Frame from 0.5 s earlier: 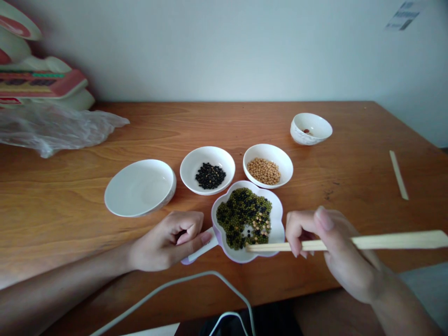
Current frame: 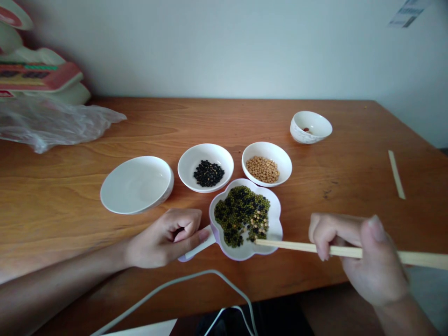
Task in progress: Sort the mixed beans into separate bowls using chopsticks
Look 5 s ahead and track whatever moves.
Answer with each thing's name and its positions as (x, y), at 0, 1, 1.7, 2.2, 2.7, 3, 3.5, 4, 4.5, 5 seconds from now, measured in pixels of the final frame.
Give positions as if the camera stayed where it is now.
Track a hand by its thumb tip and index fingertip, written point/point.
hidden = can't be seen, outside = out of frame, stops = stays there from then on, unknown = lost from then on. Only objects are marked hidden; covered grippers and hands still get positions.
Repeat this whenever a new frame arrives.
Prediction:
pair of wooden chopsticks: (344, 252) (315, 237) (339, 222) (360, 207) (326, 234) (324, 237) (319, 237) (319, 235) (321, 233) (320, 231)
right hand: (368, 222)/(326, 264) (334, 220)/(299, 249) (411, 198)/(337, 235) (435, 185)/(352, 211) (340, 209)/(311, 250) (336, 213)/(306, 252) (346, 217)/(302, 249) (334, 216)/(298, 246) (345, 211)/(301, 244) (337, 208)/(299, 244)

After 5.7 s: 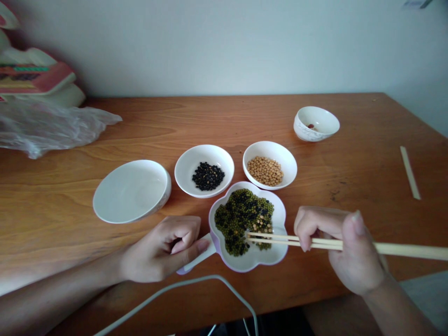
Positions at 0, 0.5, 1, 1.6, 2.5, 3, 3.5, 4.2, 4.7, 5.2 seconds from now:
pair of wooden chopsticks: (334, 245) (337, 248) (331, 247) (354, 240) (327, 220) (330, 219) (377, 197) (347, 239) (348, 248) (350, 245)
right hand: (351, 219)/(308, 256) (369, 228)/(312, 258) (351, 228)/(307, 258) (441, 206)/(343, 253) (344, 194)/(299, 221) (354, 190)/(302, 223) outside/(387, 203) (384, 215)/(329, 251) (388, 222)/(328, 261) (373, 217)/(326, 257)

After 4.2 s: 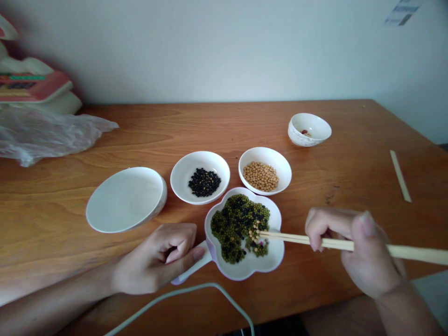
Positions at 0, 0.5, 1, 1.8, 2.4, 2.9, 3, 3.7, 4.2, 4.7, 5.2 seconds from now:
pair of wooden chopsticks: (339, 245) (340, 253) (342, 251) (339, 251) (359, 243) (362, 220) (358, 232) (334, 245) (332, 246) (338, 246) (336, 247)
right hand: (372, 221)/(322, 256) (374, 228)/(321, 267) (361, 222)/(320, 263) (355, 224)/(317, 264) (436, 210)/(346, 256) outside/(352, 222) (442, 203)/(342, 236) (367, 223)/(312, 257) (355, 222)/(306, 255) (375, 221)/(318, 258) (357, 223)/(312, 256)

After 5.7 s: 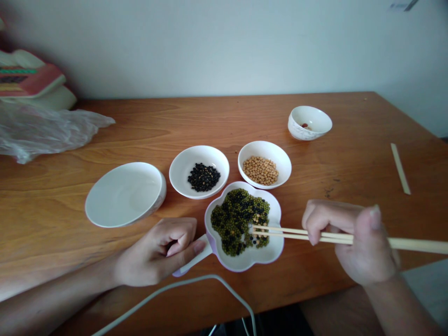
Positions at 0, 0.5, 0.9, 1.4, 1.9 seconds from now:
pair of wooden chopsticks: (342, 239) (360, 232) (376, 227) (345, 233) (349, 229)

